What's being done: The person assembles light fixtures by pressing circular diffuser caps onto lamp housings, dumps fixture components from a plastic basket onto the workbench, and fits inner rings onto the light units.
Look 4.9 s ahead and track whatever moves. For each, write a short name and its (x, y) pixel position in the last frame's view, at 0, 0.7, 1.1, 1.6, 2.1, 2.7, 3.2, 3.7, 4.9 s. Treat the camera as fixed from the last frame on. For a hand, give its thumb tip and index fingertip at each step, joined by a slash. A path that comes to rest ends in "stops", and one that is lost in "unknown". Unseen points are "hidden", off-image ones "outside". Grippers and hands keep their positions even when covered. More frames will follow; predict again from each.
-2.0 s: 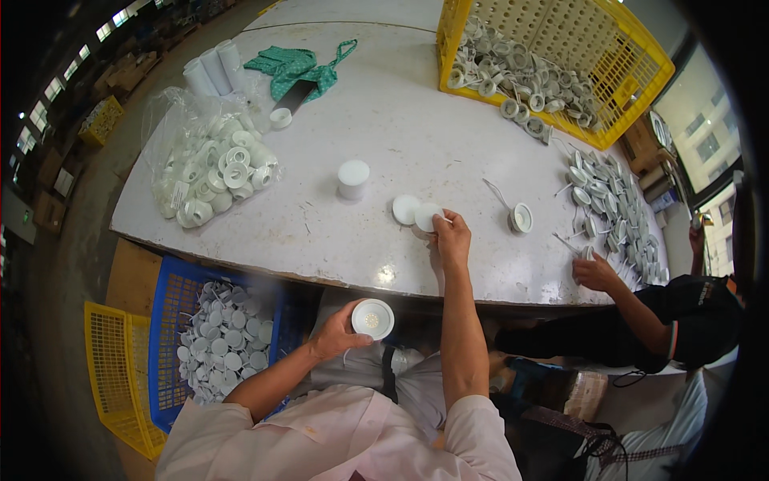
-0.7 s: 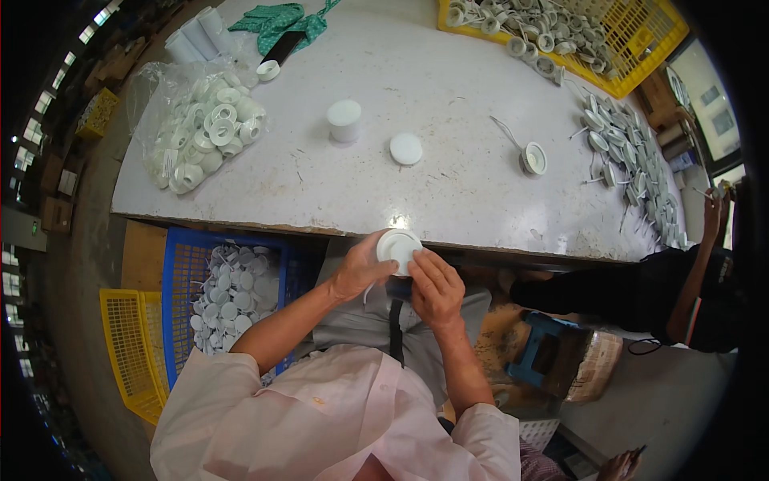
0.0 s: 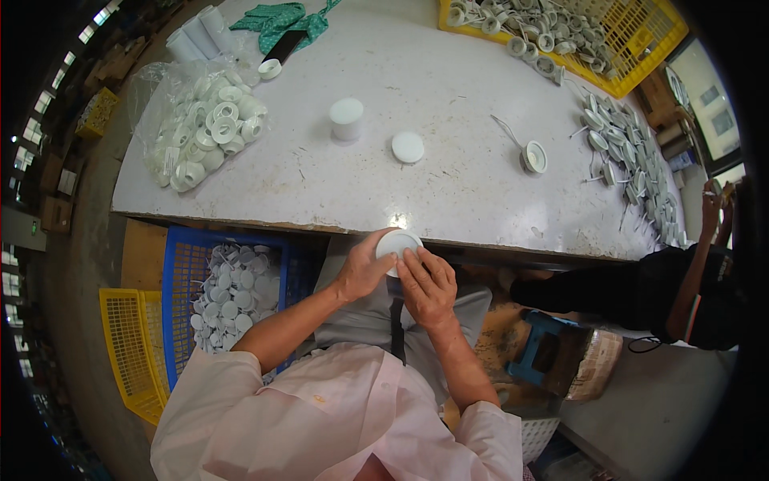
white round lamp housing with wire: (398, 250) (289, 276) hidden hidden hidden hidden hidden hidden hidden
white diffuser disc: (399, 251) (289, 276) hidden hidden hidden hidden hidden hidden hidden
white round lamp housing with wire: (533, 158) (537, 157) (520, 161) (492, 188) (362, 253) (346, 273) (358, 272) (386, 254) (410, 250)
white diffuser disc: hidden hidden hidden hidden hidden (414, 147) (434, 155) (446, 191) (408, 250)
left hand: (395, 255)/(397, 233) (290, 274)/(285, 266) (231, 309)/(228, 303) (218, 300)/(212, 296) (366, 284)/(367, 230) (354, 302)/(352, 258) (363, 301)/(361, 255) (386, 284)/(386, 237) (404, 253)/(405, 234)
right hand: (407, 276)/(402, 262) (522, 169)/(554, 159) (507, 164)/(538, 160) (473, 200)/(515, 182) (372, 285)/(368, 232) (418, 147)/(435, 142) (441, 154)/(439, 163) (450, 195)/(447, 187) (417, 276)/(414, 258)

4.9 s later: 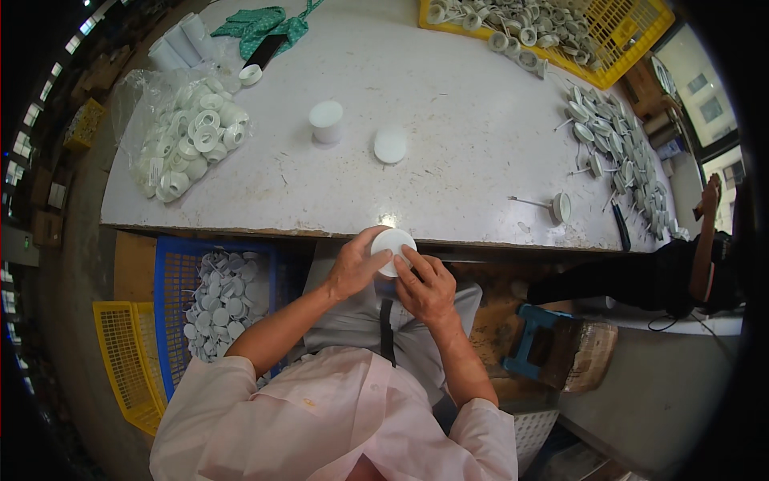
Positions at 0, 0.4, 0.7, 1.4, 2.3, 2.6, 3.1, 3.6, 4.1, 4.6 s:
white round lamp housing with wire: (393, 251) (391, 252) (386, 255) (268, 273) hidden hidden hidden hidden hidden hidden
white diffuser disc: (393, 251) (391, 252) (386, 254) (268, 273) hidden hidden hidden hidden hidden hidden
white round lamp housing with wire: (560, 208) (560, 208) (560, 208) (560, 208) (537, 193) (488, 205) (392, 241) (368, 229) (353, 238) (361, 242)
white diffuser disc: hidden hidden hidden hidden hidden hidden hidden hidden (396, 150) (413, 147)
left hand: (389, 255)/(389, 235) (387, 254)/(386, 234) (382, 254)/(382, 235) (268, 279)/(266, 265) (219, 305)/(218, 301) (354, 283)/(355, 253) (402, 274)/(393, 216) (381, 262)/(365, 209) (364, 266)/(347, 217) (371, 270)/(357, 220)
right hand: (403, 277)/(398, 259) (401, 277)/(396, 258) (399, 283)/(391, 261) (505, 224)/(530, 208) (522, 202)/(561, 194) (471, 221)/(516, 196) (399, 268)/(417, 219) (418, 217)/(424, 197) (402, 139)/(420, 137) (421, 145)/(423, 157)

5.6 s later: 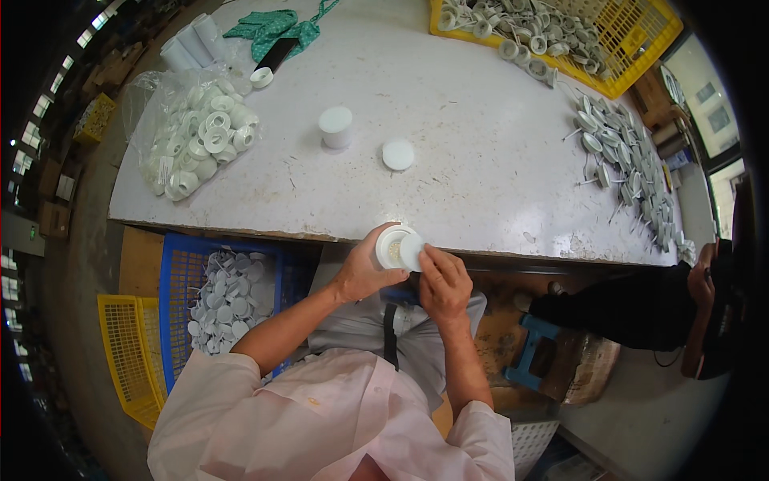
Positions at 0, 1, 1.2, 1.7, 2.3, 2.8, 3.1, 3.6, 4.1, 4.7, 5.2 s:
white round lamp housing with wire: (396, 248) (389, 252) (388, 251) (283, 266) hidden hidden hidden hidden hidden hidden hidden
white diffuser disc: (412, 251) (389, 252) (388, 251) (283, 266) hidden hidden hidden hidden hidden hidden hidden
short stack of white diffuser discs: (398, 155) (398, 155) (398, 155) (398, 155) (397, 150) (366, 143) (361, 138) (355, 129) (347, 111) (344, 101) (344, 101)
tall stack of white diffuser discs: (335, 126) (335, 126) (335, 126) (335, 126) (335, 126) (335, 126) (335, 126) (327, 121) (320, 102) (313, 93) (313, 89)
left hand: (404, 274)/(397, 229) (386, 252)/(389, 229) (384, 250)/(389, 229) (287, 272)/(279, 251) (234, 319)/(228, 313) (310, 242)/(312, 224) (330, 176)/(298, 143) (333, 148)/(304, 122) (329, 130)/(303, 108) (314, 124)/(295, 103) (303, 126)/(293, 103)
right hand: (429, 270)/(424, 254) (401, 275)/(394, 258) (397, 276)/(389, 259) (420, 217)/(433, 185) (408, 171)/(410, 147) (376, 161)/(381, 138) (368, 156)/(374, 139) (360, 148)/(367, 130) (348, 130)/(357, 112) (352, 124)/(362, 104) (498, 190)/(506, 175)

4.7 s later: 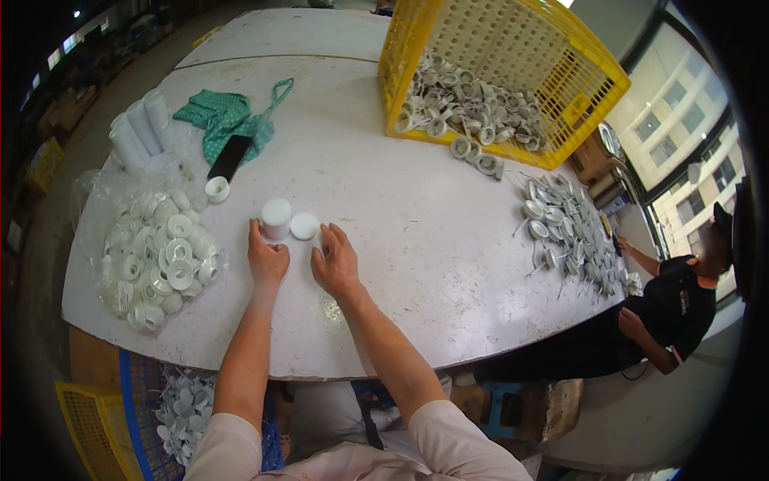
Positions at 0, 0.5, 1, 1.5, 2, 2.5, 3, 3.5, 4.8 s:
large yellow plastic basket: (499, 75) (499, 75) (499, 75) (499, 75) (503, 83) (483, 82) (450, 75) stops
heap of white wired lamp housings: (471, 109) (471, 109) (471, 109) (471, 109) (464, 104) (444, 107) (416, 114) (422, 119) (422, 119)
left hand: (274, 246)/(253, 220) (262, 245)/(249, 218) (274, 228)/(264, 203) (394, 120)/(369, 100) (401, 91)/(393, 82) (362, 94)/(357, 87) (303, 108)/(296, 104) (330, 194)/(326, 157) (537, 220)/(530, 208)
right hand: (316, 250)/(325, 227) (458, 299)/(465, 285) (476, 302)/(491, 290) (474, 306)/(490, 292) (475, 312)/(490, 296) (479, 307)/(493, 292) (482, 302)/(495, 288) (490, 301)/(503, 288) (531, 243)/(534, 232)

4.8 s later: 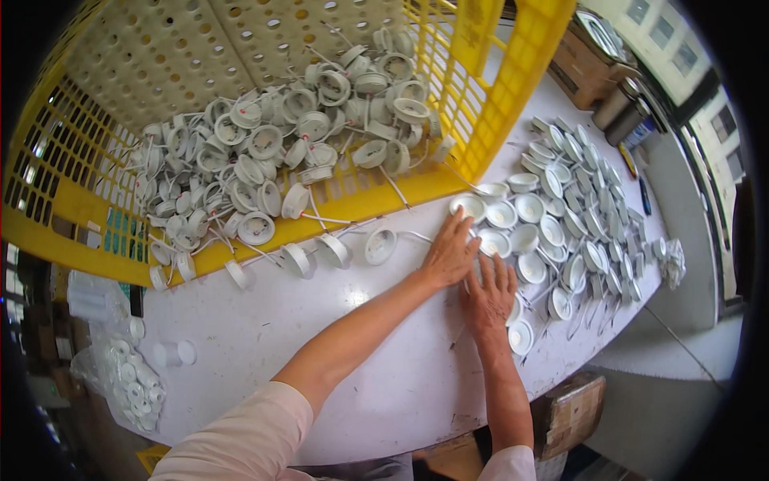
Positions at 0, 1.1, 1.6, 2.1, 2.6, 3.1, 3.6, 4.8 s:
heap of white wired lamp housings: (276, 150) (269, 150) (277, 165) (276, 195) (264, 199) (276, 210) (249, 206) (234, 225)
left hand: (477, 240)/(467, 216) (165, 173)/(158, 168) (169, 148)/(153, 141) (209, 209)/(206, 196) (195, 270)/(184, 241) (376, 347)/(386, 328) (324, 341)/(329, 322) (281, 418)/(282, 410)
right hand: (468, 284)/(471, 267) (418, 121)/(429, 93) (380, 102)/(388, 96) (311, 171)/(310, 153) (353, 119)/(364, 94) (357, 99)/(370, 88) (297, 189)/(294, 166) (320, 253)/(325, 240)

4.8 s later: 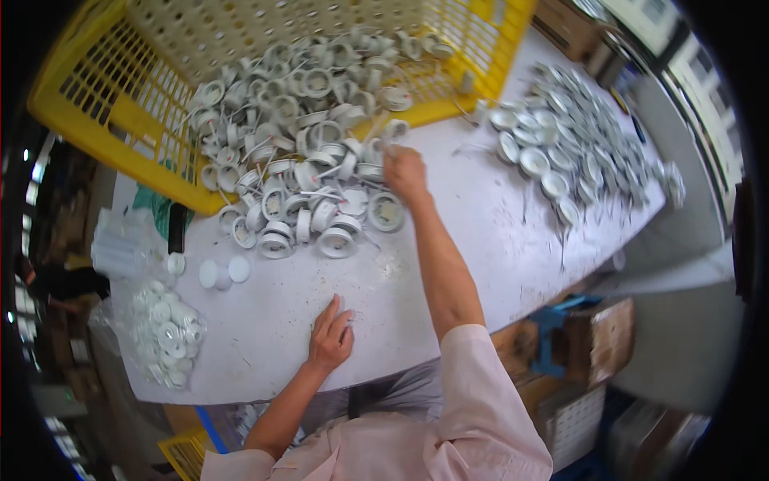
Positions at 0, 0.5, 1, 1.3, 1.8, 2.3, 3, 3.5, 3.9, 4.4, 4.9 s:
white lamp housing with exposed LED board: hidden (409, 157) (347, 338) (321, 383) (236, 396) (247, 420) (254, 420) (302, 393) (300, 376) (306, 371) (289, 373)
white inner reflector ring: (175, 263) (175, 263) (175, 263) (175, 263) (175, 263) (184, 258) (228, 313) (317, 327) (313, 332) stops
left hand: (347, 330)/(351, 317) (338, 349)/(338, 337) (360, 374)/(313, 323) (340, 403)/(293, 370) (246, 407)/(238, 389) (248, 432)/(246, 411) (256, 435)/(257, 410) (310, 410)/(300, 386) (308, 393)/(303, 372) (312, 394)/(300, 371) (293, 390)/(294, 375)
right hand: (386, 159)/(389, 151) (408, 159)/(404, 134) (348, 308)/(333, 297) (311, 356)/(295, 353) (230, 347)/(226, 326) (199, 266)/(187, 251) (246, 314)/(233, 308) (335, 340)/(320, 326) (323, 368)/(316, 349) (307, 373)/(308, 361) (321, 351)/(324, 329)

